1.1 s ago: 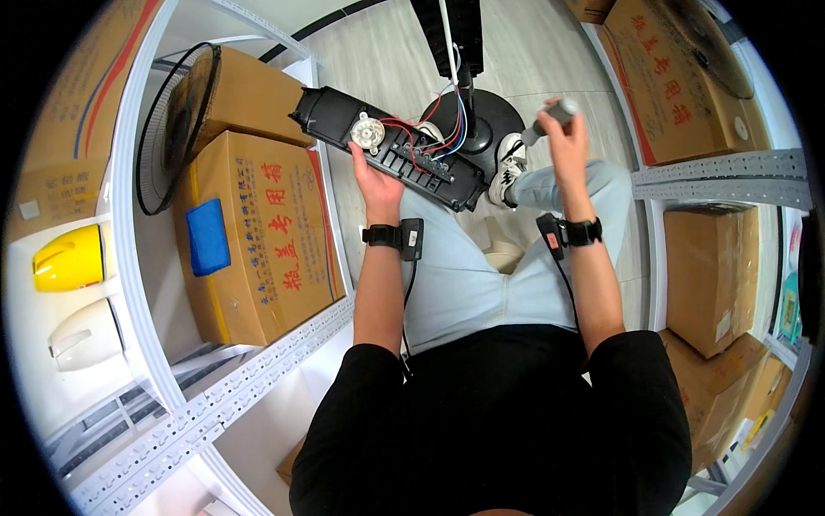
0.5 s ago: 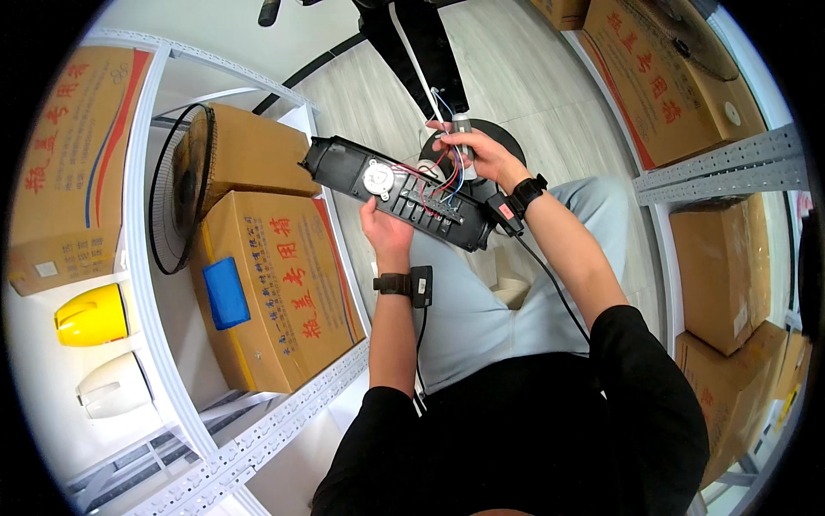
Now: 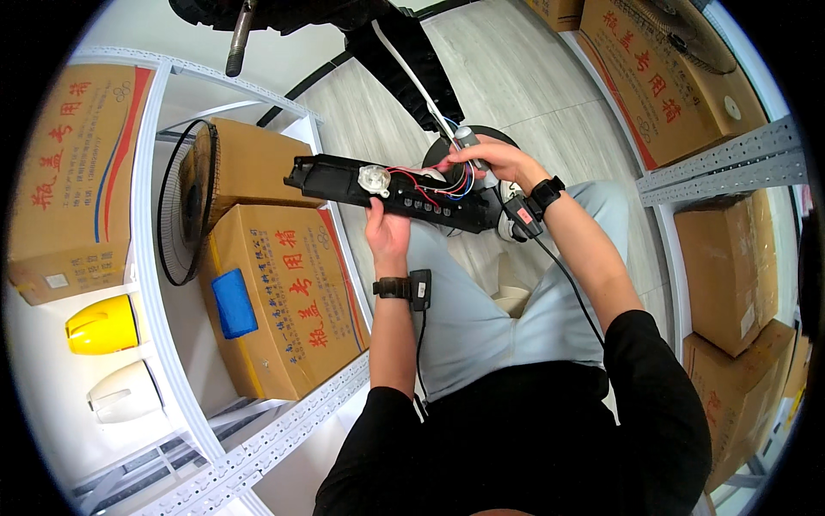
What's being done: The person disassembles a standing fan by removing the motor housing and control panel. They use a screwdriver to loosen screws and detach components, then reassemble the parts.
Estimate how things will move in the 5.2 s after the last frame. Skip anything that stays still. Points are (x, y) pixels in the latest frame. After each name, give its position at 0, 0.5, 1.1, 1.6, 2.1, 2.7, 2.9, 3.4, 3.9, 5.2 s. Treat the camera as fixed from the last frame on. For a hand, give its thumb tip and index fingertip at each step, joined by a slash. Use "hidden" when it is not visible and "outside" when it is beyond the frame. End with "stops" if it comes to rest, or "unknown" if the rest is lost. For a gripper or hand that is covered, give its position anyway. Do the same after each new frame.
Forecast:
black fan control panel cover: (393, 193) (382, 133) (393, 106) (387, 99) (402, 93) (395, 88) (394, 88) (390, 88) (392, 81) (405, 93)
gray screwdriver: (470, 148) (479, 133) (485, 124) (482, 124) (477, 126) (473, 133) (472, 133) (466, 128) (466, 125) (474, 121)
black standing fan: (393, 58) (393, 58) (393, 58) (393, 58) (393, 58) (387, 31) (387, 30) (391, 33) (388, 27) (380, 33)
left hand: (373, 196)/(374, 172) (430, 140)/(376, 124) (448, 112)/(378, 104) (451, 107)/(372, 103) (455, 97)/(377, 101) (452, 83)/(378, 96) (453, 82)/(380, 96) (446, 79)/(377, 96) (447, 74)/(376, 95) (425, 110)/(403, 100)
right hand: (449, 155)/(450, 157) (454, 135)/(454, 131) (464, 123)/(465, 119) (460, 126)/(465, 118) (465, 137)/(461, 120) (455, 138)/(465, 122) (455, 136)/(463, 122) (453, 135)/(459, 118) (453, 129)/(461, 106) (456, 127)/(464, 108)

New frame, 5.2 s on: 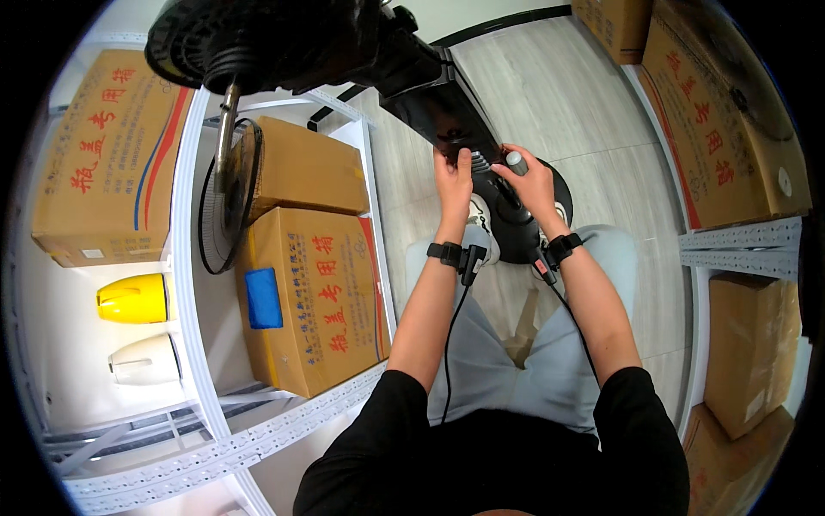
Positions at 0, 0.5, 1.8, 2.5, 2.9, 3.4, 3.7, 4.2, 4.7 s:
black fan control panel cover: (447, 125) (440, 124) (432, 127) (423, 131) (417, 135) (414, 134) (427, 129) (425, 124) (444, 140)
gray screwdriver: (516, 163) (506, 171) (511, 161) (511, 162) (512, 168) (510, 166) (511, 164) (505, 163) (511, 180)
black standing fan: (415, 71) (407, 74) (400, 76) (377, 78) (360, 80) (357, 80) (371, 77) (371, 69) (401, 90)
left hand: (465, 148)/(445, 132) (457, 150)/(441, 133) (412, 139)/(429, 118) (445, 156)/(454, 147) (442, 154)/(452, 142) (440, 153)/(450, 144) (387, 129)/(404, 112) (387, 103)/(402, 87) (425, 95)/(447, 100)
right hand: (497, 167)/(507, 147) (493, 169)/(502, 146) (490, 168)/(500, 142) (490, 171)/(500, 143) (495, 182)/(499, 151) (494, 180)/(499, 151) (495, 179)/(500, 149) (490, 175)/(498, 149) (494, 187)/(512, 168)

